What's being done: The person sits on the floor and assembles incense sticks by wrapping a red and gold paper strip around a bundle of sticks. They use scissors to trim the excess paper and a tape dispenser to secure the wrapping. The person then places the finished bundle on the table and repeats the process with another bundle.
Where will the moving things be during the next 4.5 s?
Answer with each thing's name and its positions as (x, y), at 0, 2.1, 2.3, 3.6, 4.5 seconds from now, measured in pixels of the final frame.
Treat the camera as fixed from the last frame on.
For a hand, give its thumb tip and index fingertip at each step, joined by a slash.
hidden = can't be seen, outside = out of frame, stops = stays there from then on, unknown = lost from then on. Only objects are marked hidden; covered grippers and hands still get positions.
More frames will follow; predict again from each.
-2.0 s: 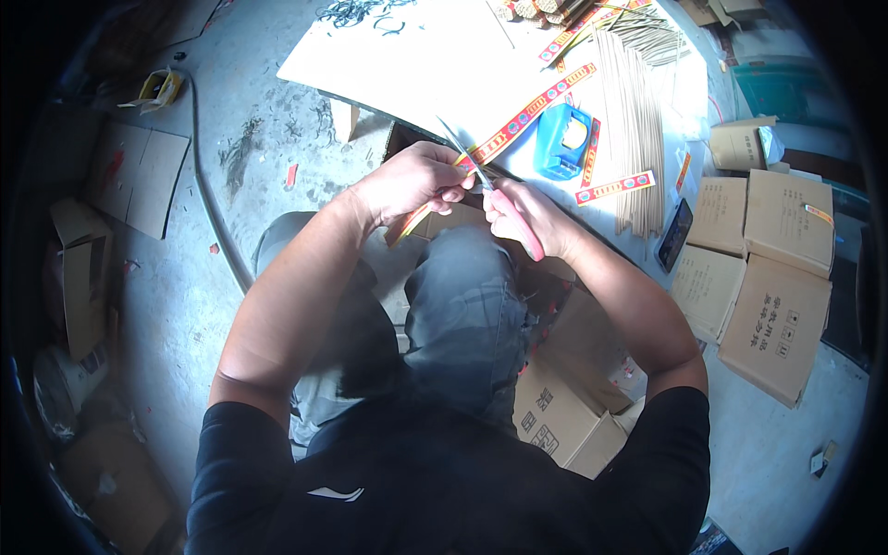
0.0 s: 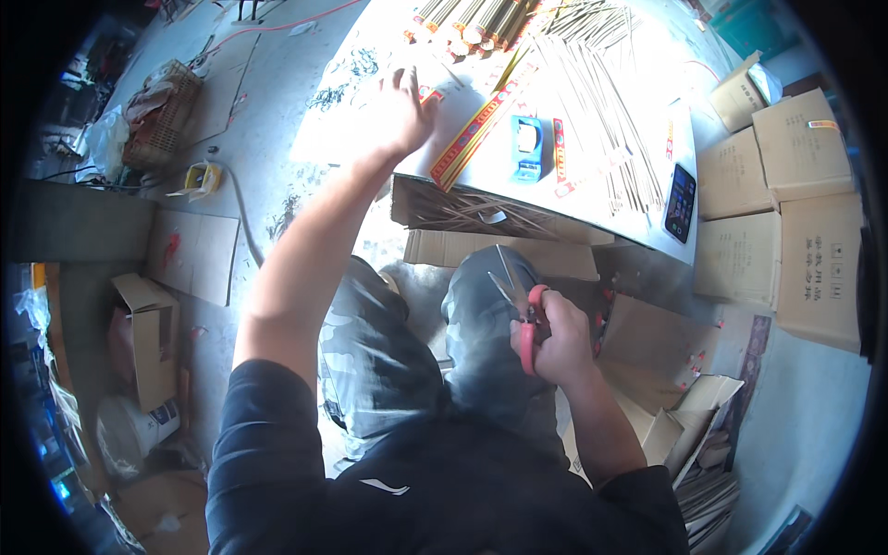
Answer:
pink-handled scissors: (526, 314) (466, 148) stops
stack of long red and gold paper strips: (475, 133) (465, 182) (447, 213) (374, 40) (369, 48)
stack of short red and gold paper strips: (425, 103) (411, 127) stops
left hand: (433, 102)/(422, 75) (415, 257)/(425, 234) (431, 276)/(403, 212) (403, 106)/(402, 109) (396, 96)/(389, 92)
right hand: (515, 319)/(532, 304) (469, 138)/(461, 148) (456, 133)/(447, 149) (288, 23)/(296, 38) (288, 30)/(299, 41)

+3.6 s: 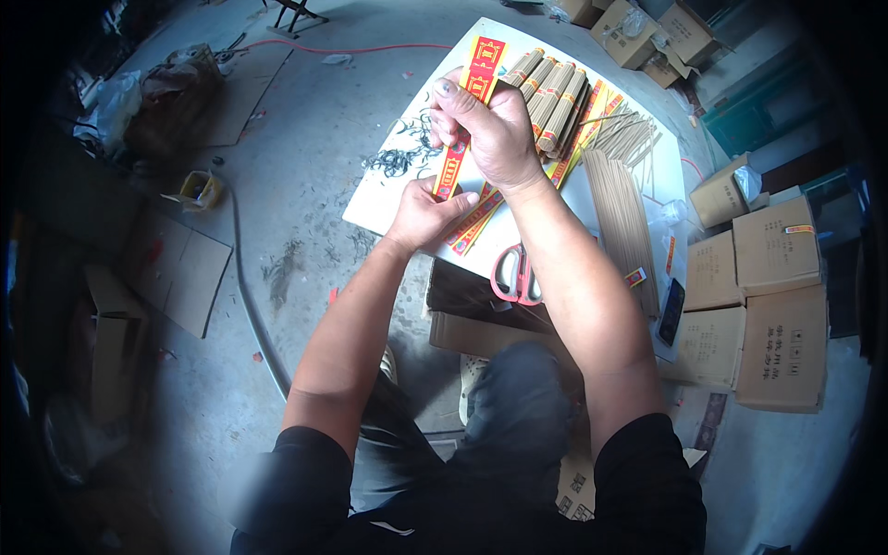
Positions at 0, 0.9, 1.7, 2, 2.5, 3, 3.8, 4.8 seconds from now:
stack of long red and gold paper strips: (465, 122) (458, 129) (464, 130) (466, 130) (505, 128) (544, 393) (480, 420) (472, 428)
left hand: (474, 200)/(469, 201) (473, 189)/(463, 182) (473, 197)/(470, 194) (476, 196)/(476, 195) (498, 204)/(492, 214) (531, 437)/(512, 453) (461, 467)/(442, 477) (441, 467)/(421, 480)
right hand: (441, 86)/(433, 104) (436, 94)/(433, 109) (444, 85)/(434, 109) (438, 92)/(433, 98) (538, 54)/(512, 68) (616, 336)/(601, 337) (548, 406)/(548, 394) (541, 412)/(538, 408)

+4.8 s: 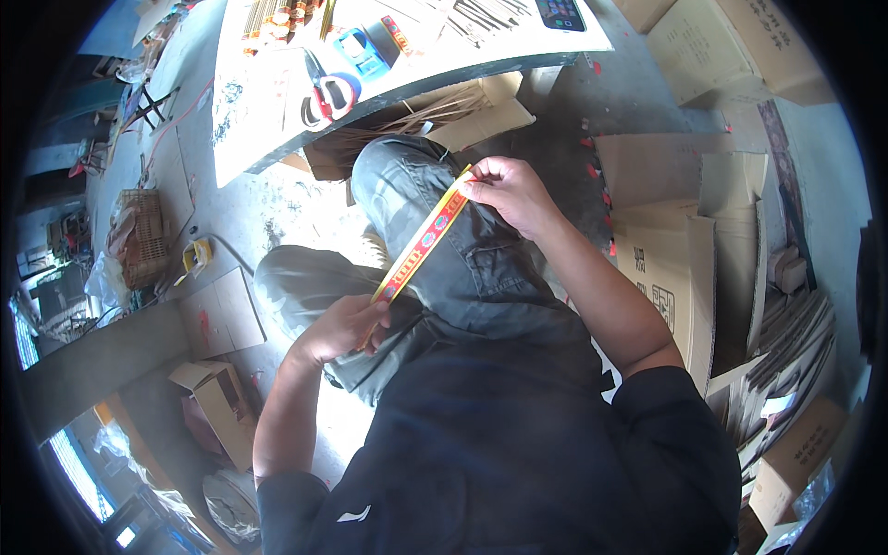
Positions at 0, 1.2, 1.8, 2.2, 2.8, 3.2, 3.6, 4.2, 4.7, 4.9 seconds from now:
stack of long red and gold paper strips: (419, 250) (404, 262) (390, 267) (385, 264) (369, 278) (366, 279) (365, 280) (369, 278) (395, 256) (398, 256)
left hand: (387, 303)/(384, 327) (355, 308)/(359, 299) (346, 318)/(334, 302) (341, 320)/(330, 304) (346, 320)/(332, 295) (348, 318)/(331, 291) (346, 316)/(330, 292) (343, 312)/(336, 296) (336, 319)/(332, 309) (333, 322)/(329, 313)
right hand: (463, 189)/(463, 187) (486, 170)/(484, 163) (453, 193)/(438, 151) (439, 232)/(430, 221) (396, 261)/(400, 254) (386, 264)/(391, 257) (385, 267)/(390, 259) (381, 269)/(360, 250) (371, 285)/(369, 271) (376, 282)/(380, 273)

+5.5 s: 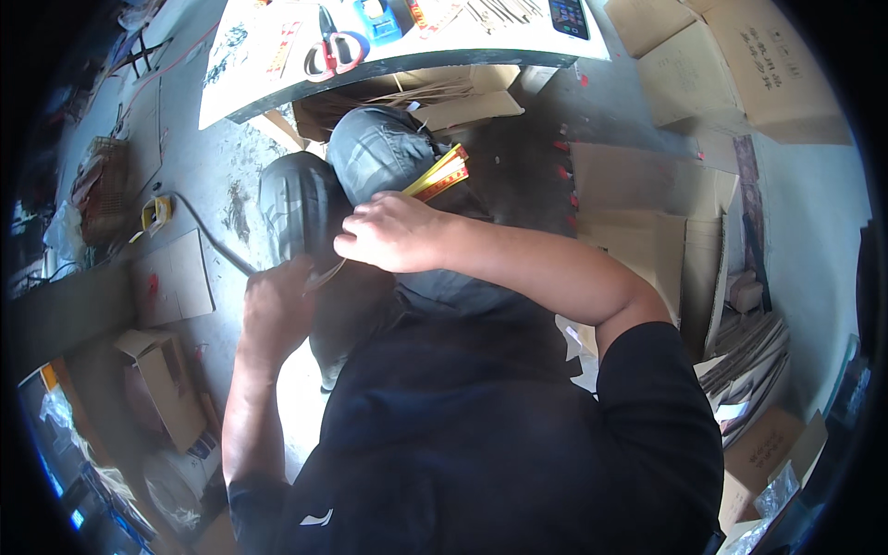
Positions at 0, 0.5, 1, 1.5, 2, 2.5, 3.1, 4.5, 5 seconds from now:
stack of long red and gold paper strips: (400, 211) (377, 202) (401, 225) (410, 194) (438, 165) (380, 80) (190, 52) (147, 114) (153, 110)
left hand: (308, 279)/(309, 270) (361, 263)/(355, 284) (411, 255)/(409, 283) (418, 239)/(411, 271) (435, 231)/(421, 251) (352, 125)/(383, 158) (210, 70)/(222, 82) (148, 113)/(163, 116) (155, 112)/(172, 116)
right hand: (361, 247)/(361, 244) (358, 216)/(355, 194) (407, 172)/(385, 191) (412, 145)/(402, 169) (443, 97)/(445, 142) (389, 10)/(387, 42) (259, 18)/(267, 10) outside outside

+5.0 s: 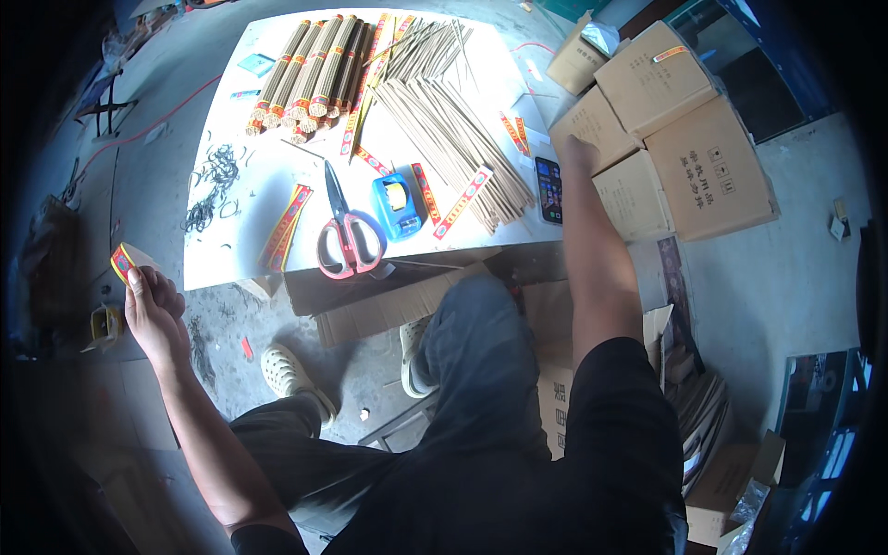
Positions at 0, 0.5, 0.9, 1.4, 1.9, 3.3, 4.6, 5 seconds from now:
stack of long red and gold paper strips: (128, 264) (260, 256) (228, 192) (258, 213) (263, 194) (257, 212) (262, 208) (262, 205)
left hand: (131, 268)/(152, 280) (257, 298)/(281, 326) (230, 269)/(240, 299) (240, 271)/(253, 281) (244, 252)/(256, 263) (245, 257)/(259, 265) (253, 252)/(267, 255) (254, 253)/(268, 256)
right hand: (569, 138)/(569, 145) (292, 271)/(262, 292) (216, 197)/(213, 195) (254, 193)/(257, 190) (281, 170)/(289, 167) (295, 200)/(284, 193) (286, 202)/(282, 192) (303, 193)/(307, 184)

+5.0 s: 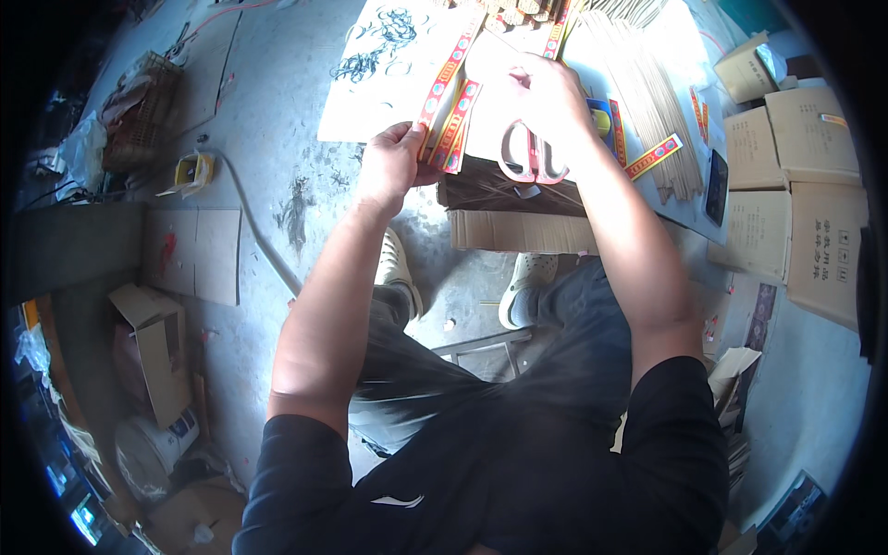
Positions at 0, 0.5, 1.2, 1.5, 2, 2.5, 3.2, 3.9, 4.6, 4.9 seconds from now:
right hand: (504, 81)/(507, 74) (510, 145)/(537, 142) (495, 146)/(508, 147) (502, 158)/(512, 159) (520, 184)/(525, 182) (519, 201)/(525, 200) (512, 206)/(516, 205) (503, 215)/(507, 214) (643, 165)/(647, 185) (644, 165)/(648, 170)

